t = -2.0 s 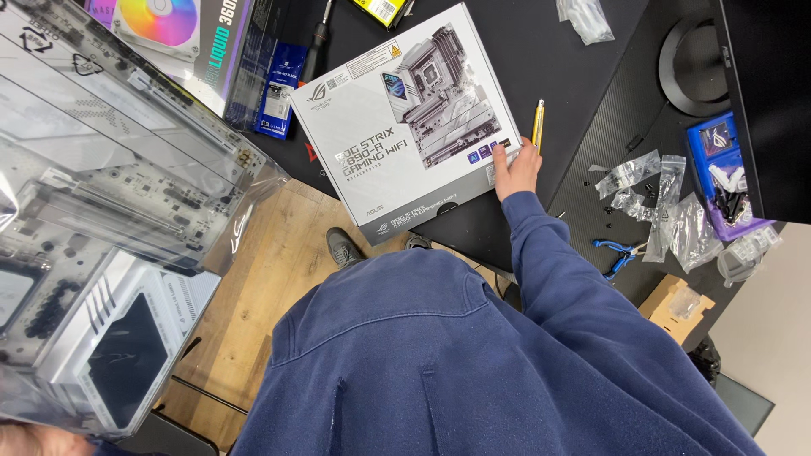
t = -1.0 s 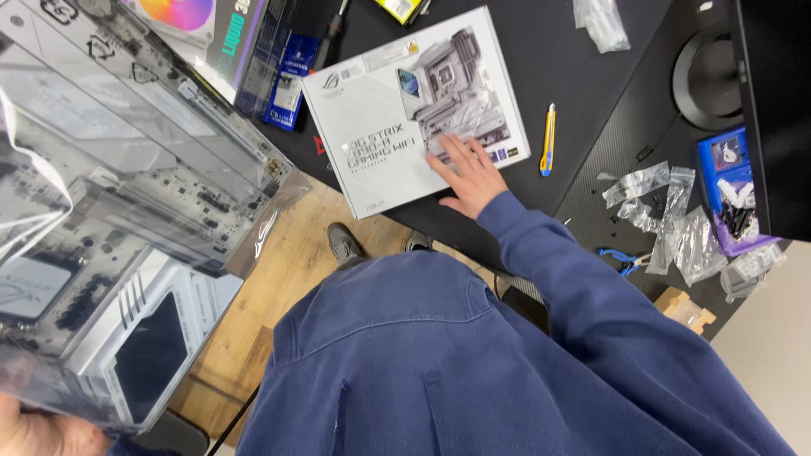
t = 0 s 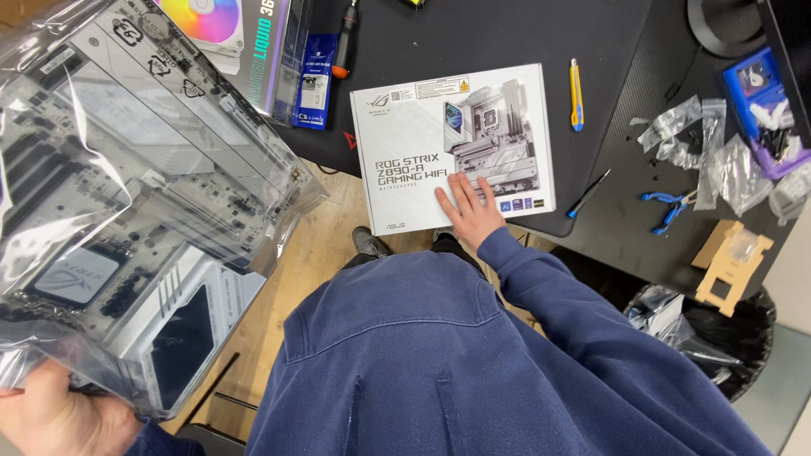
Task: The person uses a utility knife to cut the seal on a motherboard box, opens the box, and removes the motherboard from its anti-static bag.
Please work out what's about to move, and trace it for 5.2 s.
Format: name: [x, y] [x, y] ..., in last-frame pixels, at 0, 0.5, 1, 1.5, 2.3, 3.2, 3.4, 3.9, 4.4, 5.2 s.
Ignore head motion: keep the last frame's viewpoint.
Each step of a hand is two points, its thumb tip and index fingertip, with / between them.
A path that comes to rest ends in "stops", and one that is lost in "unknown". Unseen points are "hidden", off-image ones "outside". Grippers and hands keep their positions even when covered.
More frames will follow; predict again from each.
white ROG Strix motherboard box: [452, 149] [463, 116] [449, 36] stops
white and silver motherboard: [133, 222] [94, 212] [285, 188] [457, 208] [479, 202] [468, 208] [465, 207] [462, 207] [462, 198] [460, 198]
translucent anti-static bag: [137, 215] [86, 212] [277, 186] [450, 202] [446, 183] [434, 198] [431, 196] [429, 195] stops
left hand: [71, 332]/[41, 321] [55, 313]/[9, 299] [202, 252]/[180, 201] [381, 227]/[379, 191] [310, 186]/[290, 154] [320, 178]/[340, 167] [333, 164]/[349, 146] [328, 191]/[355, 170] [335, 136]/[343, 126] [341, 146]/[357, 143]
right hand: [461, 208]/[438, 187] [461, 187]/[442, 152] [374, 8]/outside [505, 73]/[560, 149] [530, 77]/[589, 150] [527, 83]/[589, 156] [525, 82]/[588, 156] [521, 84]/[583, 158] [513, 83]/[579, 155] [510, 82]/[577, 153]

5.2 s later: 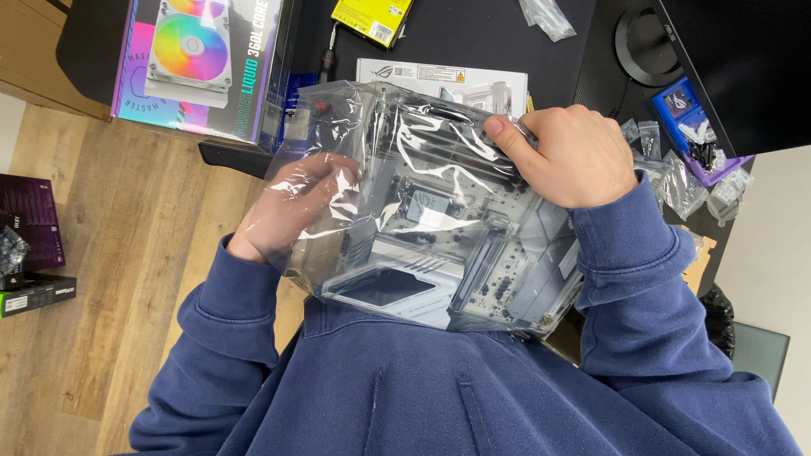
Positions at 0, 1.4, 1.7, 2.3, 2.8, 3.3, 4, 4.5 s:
white and silver motherboard: [454, 213] [448, 204] [436, 190] [418, 185] [419, 190] [414, 199] [412, 200] [406, 198]
translucent anti-static bag: [422, 209] [427, 197] [417, 186] [379, 185] [380, 186] [382, 190] [384, 190] [388, 186]
left hand: [347, 173]/[360, 171] [379, 190]/[333, 191] [330, 230]/[347, 192] [323, 190]/[304, 190] [329, 212]/[315, 198] [328, 232]/[320, 214] [313, 237]/[306, 209] [312, 233]/[297, 185]
right hand: [489, 116]/[547, 170] [577, 90]/[579, 53] [598, 192]/[570, 197] [566, 204]/[554, 215] [561, 204]/[552, 214] [564, 211]/[560, 220] [575, 205]/[569, 214] [571, 198]/[564, 195]

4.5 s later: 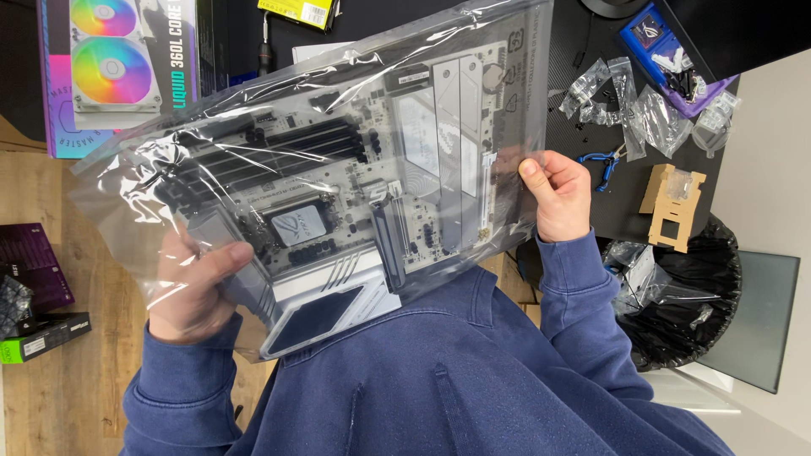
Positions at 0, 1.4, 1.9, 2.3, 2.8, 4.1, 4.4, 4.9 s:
white and silver motherboard: [345, 196] [245, 175] [118, 195] [106, 222] [119, 238] [399, 133] [399, 129] [401, 116]
translucent anti-static bag: [332, 184] [516, 116] [518, 104] [414, 121] [396, 118] [386, 112] stops
left hand: [249, 251]/[224, 204] [163, 231]/[143, 238] [16, 282]/outside [0, 326]/outside [24, 339]/outside [341, 141]/[334, 138] [348, 103]/[325, 120] [347, 79]/[322, 115]
right hand: [523, 164]/[516, 161] [615, 130]/[616, 129] [596, 130]/[594, 134] [501, 131]/[505, 142] [385, 169]/[388, 129] [496, 153]/[495, 164] [486, 149]/[481, 160] [481, 143]/[483, 152]

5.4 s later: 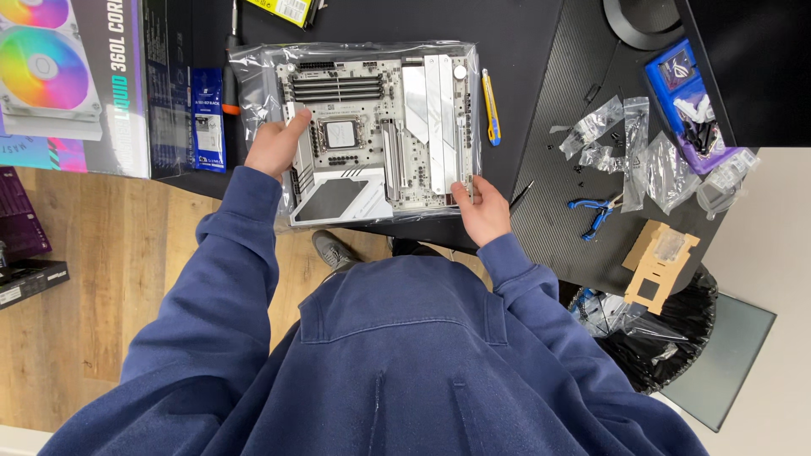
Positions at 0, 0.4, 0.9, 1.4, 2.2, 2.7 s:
white ROG Strix motherboard box: [374, 129] [374, 129] [374, 129] [374, 129] [359, 144] [375, 146]
white and silver motherboard: [378, 137] [375, 137] [375, 141] [368, 139] [361, 154] [371, 152]
left hand: [307, 116]/[290, 134] [303, 125]/[287, 152] [308, 137]/[288, 145] [313, 260]/[319, 255] [304, 211]/[306, 199] [293, 138]/[302, 124]
right hand: [455, 186]/[472, 184] [448, 190]/[470, 182] [459, 188]/[473, 185] [413, 27]/outside [429, 121]/[444, 113] [440, 190]/[451, 185]

